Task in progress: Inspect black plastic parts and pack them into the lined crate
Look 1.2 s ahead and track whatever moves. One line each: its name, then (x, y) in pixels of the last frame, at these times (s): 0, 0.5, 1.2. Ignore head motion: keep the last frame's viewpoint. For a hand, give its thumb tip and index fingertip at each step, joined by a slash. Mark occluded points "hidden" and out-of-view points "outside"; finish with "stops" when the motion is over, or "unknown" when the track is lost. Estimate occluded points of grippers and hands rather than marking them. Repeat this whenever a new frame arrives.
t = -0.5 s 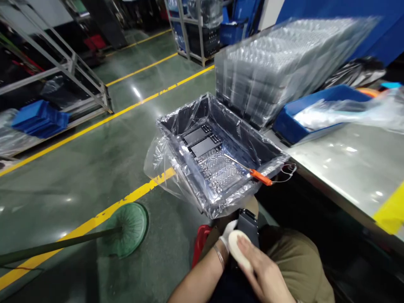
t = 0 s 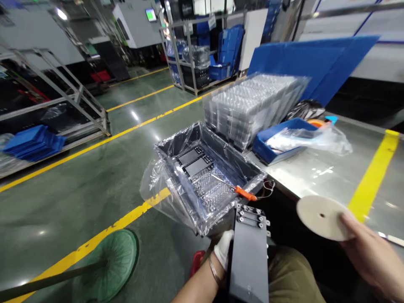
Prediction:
black plastic housing part: (249, 257) (213, 205) (232, 226)
round cream polishing pad: (324, 217) (284, 145) (283, 147)
left hand: (244, 230)/(258, 238) (204, 194)/(215, 194) (214, 195)/(238, 199)
right hand: (339, 209)/(317, 217) (273, 153)/(274, 148) (224, 200)/(222, 179)

